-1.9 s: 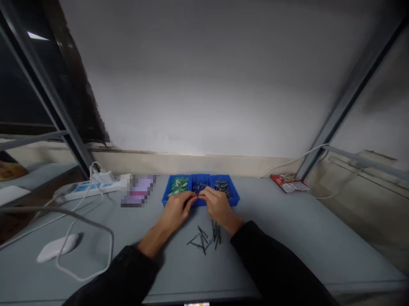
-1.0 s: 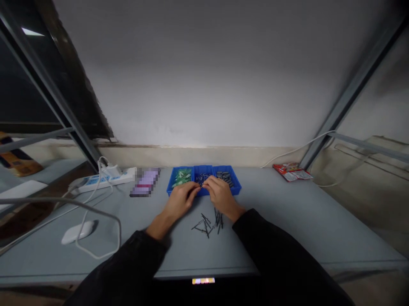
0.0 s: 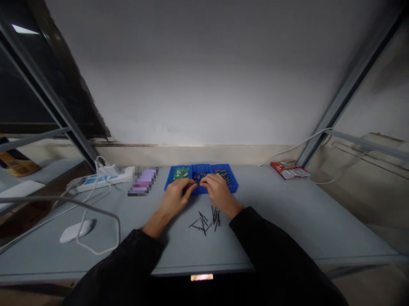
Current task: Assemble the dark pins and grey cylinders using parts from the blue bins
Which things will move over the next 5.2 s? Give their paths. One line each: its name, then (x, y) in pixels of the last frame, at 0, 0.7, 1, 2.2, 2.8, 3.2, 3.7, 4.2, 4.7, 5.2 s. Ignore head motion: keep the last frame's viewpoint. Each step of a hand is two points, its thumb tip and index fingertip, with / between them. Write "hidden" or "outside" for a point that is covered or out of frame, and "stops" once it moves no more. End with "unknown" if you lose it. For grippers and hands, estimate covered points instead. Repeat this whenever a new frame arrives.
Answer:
dark pin with grey cylinder: (194, 223) (194, 223) (194, 223) (192, 200) (196, 186) (195, 183) (196, 186) (199, 186) hidden hidden
left hand: (197, 187)/(198, 187) (158, 219)/(157, 221) (182, 216)/(184, 212) (182, 204)/(188, 204) (193, 186)/(196, 186) (193, 186)/(196, 185) (194, 187)/(196, 186) (196, 188)/(196, 189) (197, 191)/(197, 191) (194, 189)/(195, 188)
right hand: (202, 183)/(201, 188) (216, 171)/(214, 169) (206, 181)/(204, 184) (204, 183)/(201, 186) (200, 188)/(197, 190) (200, 187)/(198, 189) (200, 187)/(199, 190) (201, 186)/(200, 189) (202, 183)/(201, 188) (205, 179)/(203, 183)

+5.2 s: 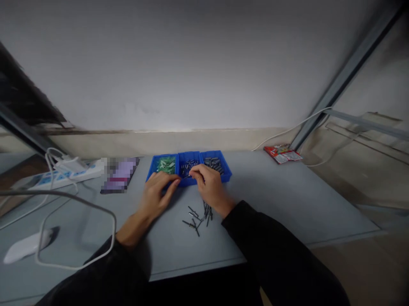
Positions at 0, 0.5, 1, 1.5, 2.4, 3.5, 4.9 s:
left hand: (178, 183)/(180, 181) (183, 188)/(183, 186) (183, 187)/(183, 186) (181, 184)/(179, 180) (184, 187)/(185, 187) (181, 188)/(185, 189) (183, 191)/(187, 190)
right hand: (191, 171)/(189, 176) (194, 177)/(190, 181) (195, 175)/(190, 179) (191, 178)/(185, 181) (190, 182)/(183, 186) (190, 184)/(181, 183) (218, 171)/(213, 170)

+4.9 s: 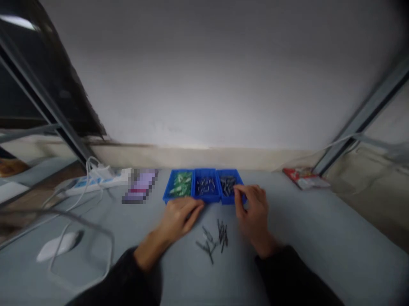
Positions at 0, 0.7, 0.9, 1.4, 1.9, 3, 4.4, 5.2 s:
dark pin with grey cylinder: (206, 233) (206, 233) (206, 233) (208, 225) (208, 228) (209, 202) stops
left hand: (202, 202)/(206, 201) (208, 209)/(211, 209) (209, 210)/(211, 210) (206, 224)/(206, 222) (203, 220)/(204, 224) (202, 200)/(204, 200) (204, 202)/(207, 201) (205, 204)/(207, 205)
right hand: (238, 186)/(233, 184) (233, 189)/(228, 188) (232, 191)/(226, 189) (232, 191)/(226, 189) (235, 190)/(230, 189) (219, 203)/(217, 206) (220, 202)/(217, 204) (217, 204)/(212, 206)

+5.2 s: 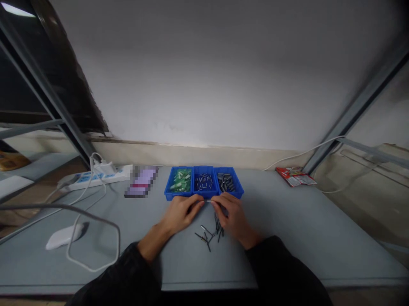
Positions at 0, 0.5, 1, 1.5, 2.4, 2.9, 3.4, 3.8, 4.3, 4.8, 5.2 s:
dark pin with grey cylinder: (206, 230) (206, 230) (206, 230) (206, 230) (209, 215) (209, 209) (203, 200) stops
left hand: (202, 204)/(204, 205) (201, 203)/(203, 204) (198, 199)/(199, 201) (207, 217)/(207, 218) (207, 216)/(206, 217) (205, 209)/(205, 210) (199, 200)/(199, 200) (195, 196)/(195, 196) (197, 196)/(196, 196) stops
right hand: (214, 204)/(209, 206) (213, 202)/(208, 203) (207, 196)/(205, 201) (218, 184)/(216, 180) (222, 185)/(219, 187) (220, 187)/(217, 189) (218, 191)/(216, 195) (215, 195)/(214, 198) (211, 200)/(210, 201) (208, 200)/(207, 202) (210, 196)/(208, 196)

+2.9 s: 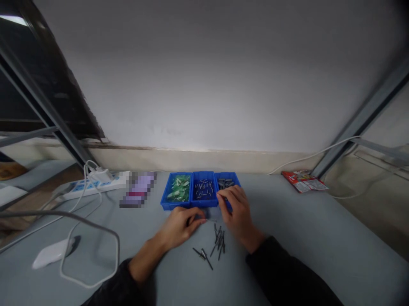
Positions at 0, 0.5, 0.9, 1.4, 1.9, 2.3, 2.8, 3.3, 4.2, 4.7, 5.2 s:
dark pin with grey cylinder: (208, 220) (203, 211) (203, 211) (203, 211) (202, 211) (203, 210) (206, 215) stops
left hand: (205, 220)/(204, 221) (198, 210)/(198, 210) (193, 206)/(193, 205) (195, 206)/(194, 206) (197, 207)/(196, 207) (198, 208)/(197, 207) (202, 213)/(203, 210) (200, 214)/(202, 212) (201, 212)/(203, 209) (201, 214)/(204, 215) (201, 213)/(203, 214)
right hand: (220, 197)/(217, 199) (218, 201)/(216, 206) (215, 206)/(214, 209) (210, 211)/(209, 212) (208, 211)/(206, 213) (209, 207)/(207, 206) (207, 212)/(206, 216) stops

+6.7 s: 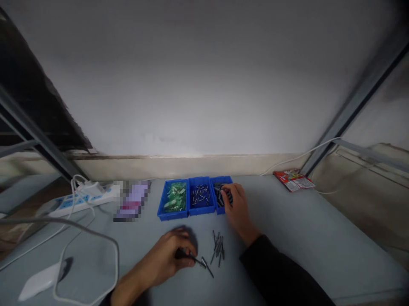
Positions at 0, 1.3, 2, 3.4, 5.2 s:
dark pin with grey cylinder: (199, 262) (200, 211) (192, 218) (200, 208) hidden
left hand: (196, 263)/(195, 260) (196, 210)/(197, 211) (188, 218)/(188, 220) (196, 207)/(199, 208) (199, 215)/(203, 212)
right hand: (224, 191)/(222, 191) (206, 207)/(201, 208) (229, 213)/(226, 216) (206, 208)/(200, 206) unknown

